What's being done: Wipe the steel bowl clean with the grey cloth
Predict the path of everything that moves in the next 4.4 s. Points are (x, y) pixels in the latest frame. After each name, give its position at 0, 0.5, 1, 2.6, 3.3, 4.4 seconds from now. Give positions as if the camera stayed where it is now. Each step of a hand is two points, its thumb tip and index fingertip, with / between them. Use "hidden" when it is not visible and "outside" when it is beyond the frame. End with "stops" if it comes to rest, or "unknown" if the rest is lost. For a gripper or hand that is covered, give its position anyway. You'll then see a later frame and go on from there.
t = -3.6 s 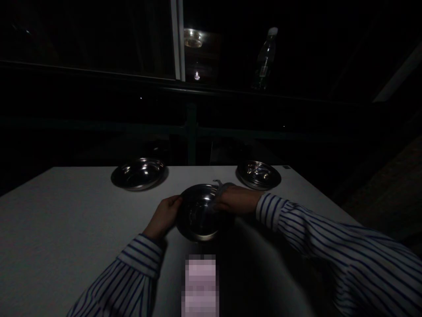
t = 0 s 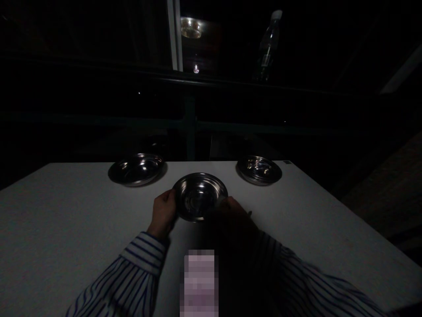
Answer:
steel bowl: (200, 196) (198, 200) (201, 203) (191, 206) (195, 187) (200, 195)
grey cloth: (221, 206) (219, 193) (222, 195) (179, 184) (169, 201) (192, 210)
left hand: (178, 190)/(181, 192) (177, 190)/(181, 192) (179, 190)/(185, 193) (170, 185)/(178, 200) (156, 184)/(172, 199) (172, 192)/(179, 191)
right hand: (215, 212)/(215, 214) (222, 199)/(220, 200) (224, 192)/(219, 192) (180, 188)/(178, 189) (171, 207)/(170, 210) (197, 226)/(191, 228)

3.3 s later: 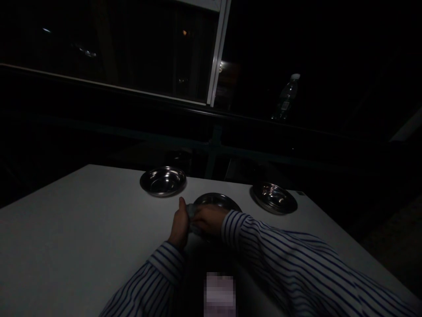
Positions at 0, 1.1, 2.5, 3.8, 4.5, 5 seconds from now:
steel bowl: (216, 204) (218, 213) (217, 217) (224, 201) (231, 198) (222, 190)
grey cloth: (192, 214) (212, 227) (272, 257) (270, 252) hidden hidden
left hand: (184, 197)/(194, 213) (196, 206)/(200, 206) (197, 205)/(199, 204) (209, 199)/(210, 200) (217, 194)/(215, 198) (253, 180)/(250, 186)
right hand: (194, 221)/(192, 223) (218, 244)/(211, 245) (280, 241)/(275, 241) (247, 200)/(245, 202) (265, 197)/(260, 198) (298, 190)/(296, 192)

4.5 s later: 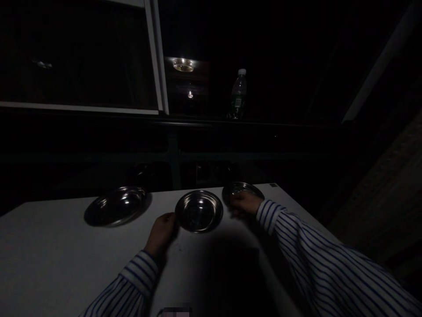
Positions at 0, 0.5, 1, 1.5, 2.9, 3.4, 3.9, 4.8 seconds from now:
steel bowl: (199, 210) (189, 203) (189, 203) (189, 203) (189, 203) (189, 203) (202, 228) (214, 219)
shallow steel bowl: (243, 192) (243, 192) (243, 197) (245, 195) (200, 202) (200, 209) (201, 209) (213, 201)
left hand: (177, 212)/(180, 215) (216, 188)/(216, 194) (230, 188)/(225, 190) (231, 182)/(227, 185) (182, 187)/(182, 196) (185, 198)/(180, 201) (187, 199)/(180, 204) (192, 193)/(194, 205)
right hand: (231, 204)/(227, 205) (264, 188)/(264, 190) (258, 194)/(258, 198) (259, 188)/(260, 194) (218, 193)/(221, 198) (215, 200)/(220, 206) (217, 196)/(221, 201) (230, 195)/(231, 202)

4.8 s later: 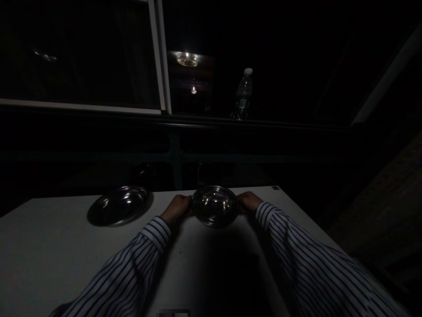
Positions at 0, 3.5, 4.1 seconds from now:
shallow steel bowl: (214, 204) (235, 207) (235, 207)
left hand: (193, 196)/(195, 208) (84, 243)/(91, 243) (91, 228)/(95, 229)
right hand: (231, 198)/(232, 205) (160, 266)/(160, 258) (110, 227)/(116, 226)

